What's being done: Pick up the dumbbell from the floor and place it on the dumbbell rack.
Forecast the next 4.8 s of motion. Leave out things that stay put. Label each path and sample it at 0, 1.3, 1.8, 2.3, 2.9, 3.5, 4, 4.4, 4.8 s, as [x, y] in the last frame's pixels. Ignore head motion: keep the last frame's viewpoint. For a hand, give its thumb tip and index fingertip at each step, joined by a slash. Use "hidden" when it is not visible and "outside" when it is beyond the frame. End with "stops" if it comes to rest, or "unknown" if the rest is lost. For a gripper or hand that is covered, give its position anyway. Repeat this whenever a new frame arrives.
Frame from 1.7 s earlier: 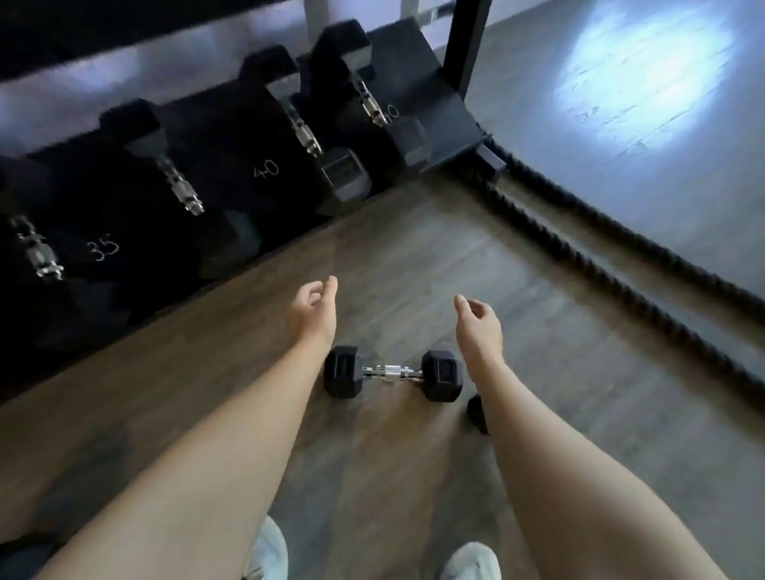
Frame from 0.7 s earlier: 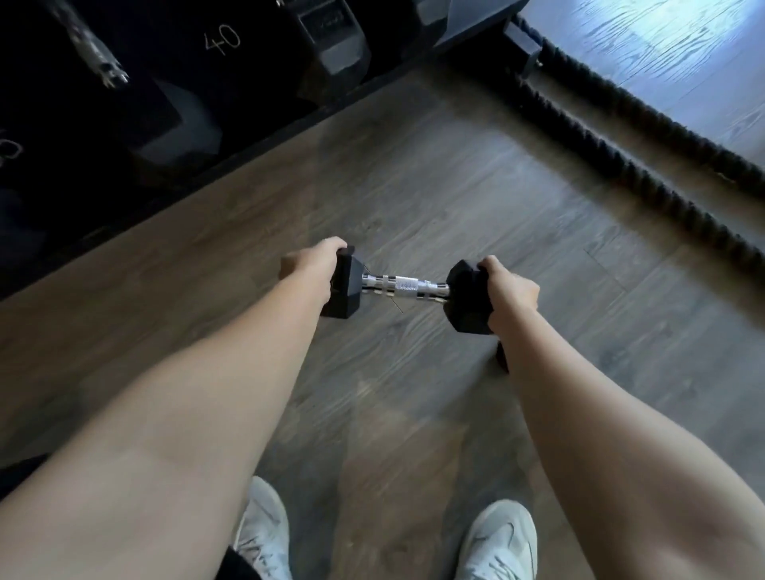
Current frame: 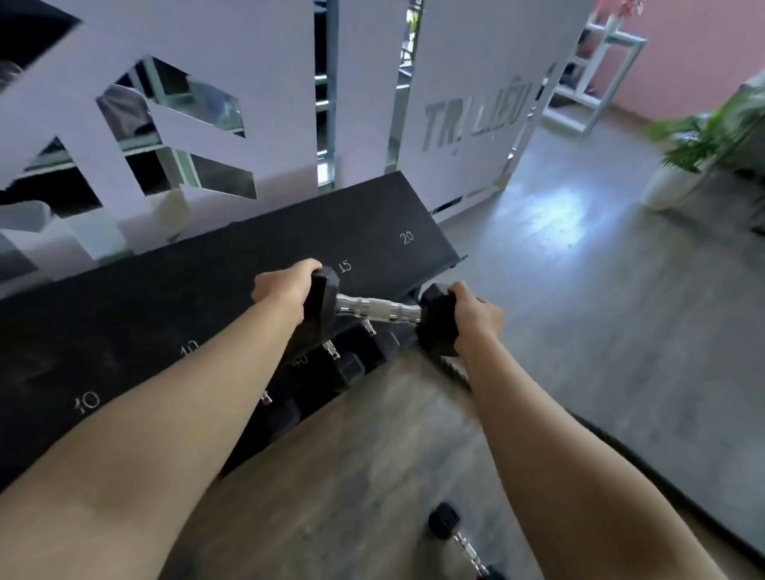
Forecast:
small black hex dumbbell: [378, 310] [275, 298] stops
small black hex dumbbell: [469, 551] [469, 551] [469, 551] [469, 551] [469, 551] [469, 551] [471, 552] [469, 552] [499, 538]
left hand: [319, 252]/[296, 272] [260, 248]/[248, 251] [271, 221]/[266, 225] [359, 186]/[357, 168] [562, 396]/[553, 368] [544, 493]/[530, 477] [465, 506]/[450, 496] [466, 515]/[447, 505] [502, 492]/[479, 481]
right hand: [447, 281]/[447, 298] [317, 301]/[317, 315] [320, 254]/[319, 257] [406, 221]/[427, 209] [669, 467]/[716, 463] [587, 555]/[597, 556] [508, 566]/[510, 573] [504, 569]/outside [542, 555]/[543, 574]

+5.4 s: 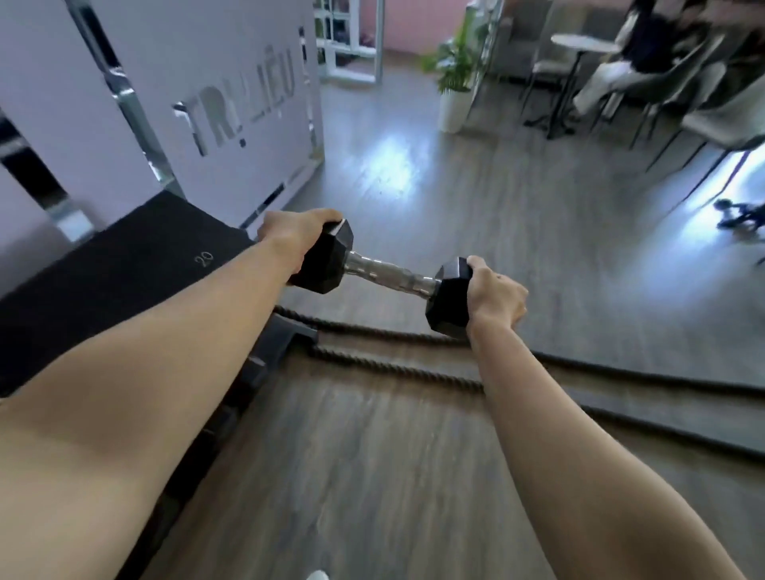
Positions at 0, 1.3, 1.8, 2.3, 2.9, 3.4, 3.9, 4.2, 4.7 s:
small black hex dumbbell: [390, 276] [93, 313] [113, 315] [123, 322] stops
left hand: [334, 198]/[300, 222] [36, 274]/[14, 296] [47, 276]/[47, 284] outside outside unknown
right hand: [465, 249]/[458, 270] [143, 285]/[150, 298] [158, 291]/[157, 299] [49, 201]/[64, 196] outside outside outside unknown

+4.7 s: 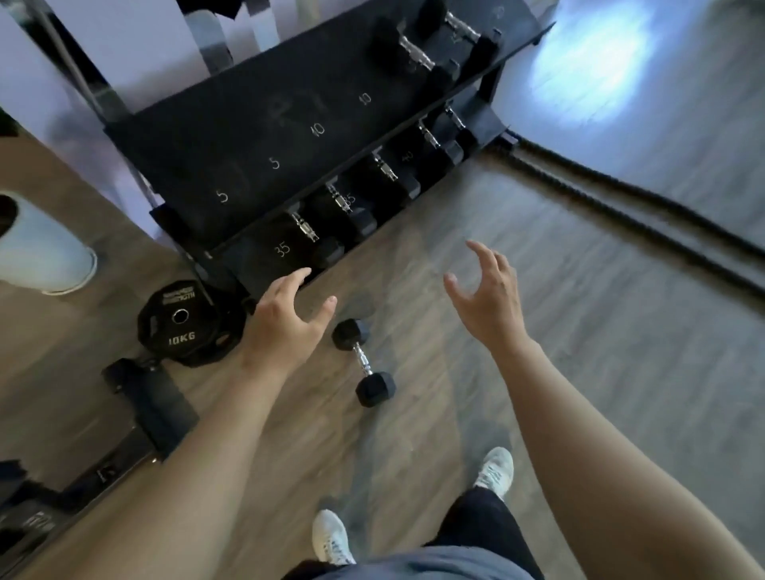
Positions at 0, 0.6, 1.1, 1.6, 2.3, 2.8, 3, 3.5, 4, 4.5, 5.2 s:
large black hex dumbbell: [362, 360] [362, 360] [362, 360] [362, 360] [363, 362] [362, 362] [362, 362] [352, 354] [321, 289] [278, 263] [276, 263]
left hand: [330, 299]/[307, 271] [303, 269]/[299, 250] [351, 269]/[352, 256] [357, 312]/[356, 299] [367, 328]/[362, 327] [363, 329]/[356, 334] [363, 329]/[357, 333] [351, 318]/[346, 322] [311, 251]/[308, 255] [262, 231]/[253, 236] [259, 230]/[239, 232]
right hand: [447, 277]/[469, 244] [406, 309]/[427, 301] [381, 305]/[407, 306] [386, 352]/[404, 359] [388, 375]/[396, 386] [386, 377]/[384, 384] [386, 377]/[385, 384] [376, 368]/[377, 375] [351, 303]/[352, 307] [315, 267]/[322, 275] [314, 262]/[320, 271]

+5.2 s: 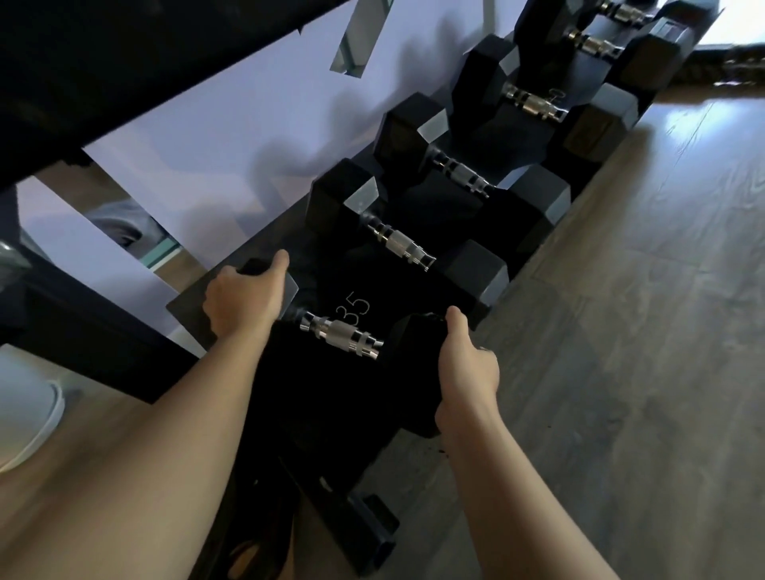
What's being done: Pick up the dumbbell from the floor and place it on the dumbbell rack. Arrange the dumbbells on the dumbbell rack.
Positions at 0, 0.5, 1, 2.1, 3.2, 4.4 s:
large black hex dumbbell: [341, 335] [341, 332] [310, 312] [314, 334] hidden hidden
left hand: [284, 249]/[243, 273] [300, 264]/[258, 269] [281, 247]/[241, 242] [287, 256]/[240, 249] unknown
right hand: [454, 304]/[462, 335] [459, 339]/[442, 311] [393, 343]/[394, 323] [372, 327]/[370, 334] unknown

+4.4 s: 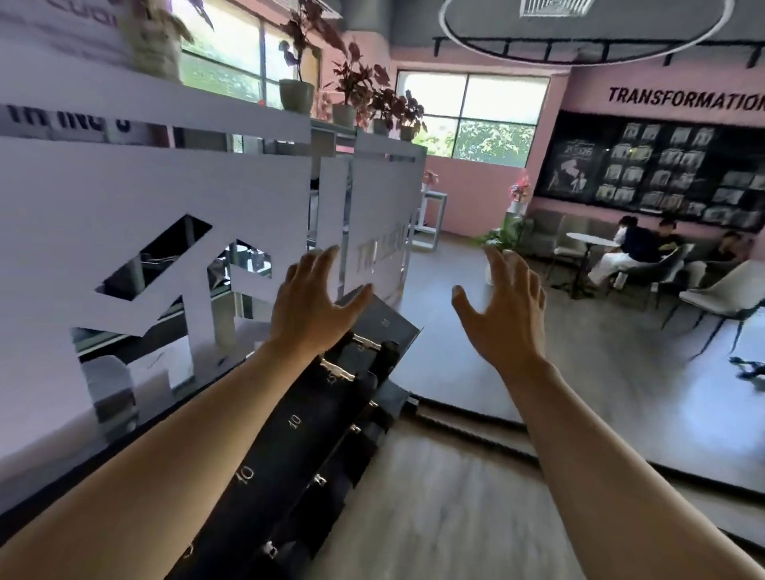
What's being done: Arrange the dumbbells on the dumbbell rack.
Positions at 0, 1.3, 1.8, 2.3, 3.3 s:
left hand: [369, 283]/[334, 242] [325, 332]/[305, 333] [322, 344]/[303, 345] [327, 341]/[308, 341] [357, 330]/[347, 318]
right hand: [458, 285]/[488, 245] [355, 346]/[354, 343] [355, 373]/[352, 379] [355, 371]/[353, 379] [384, 348]/[379, 355]

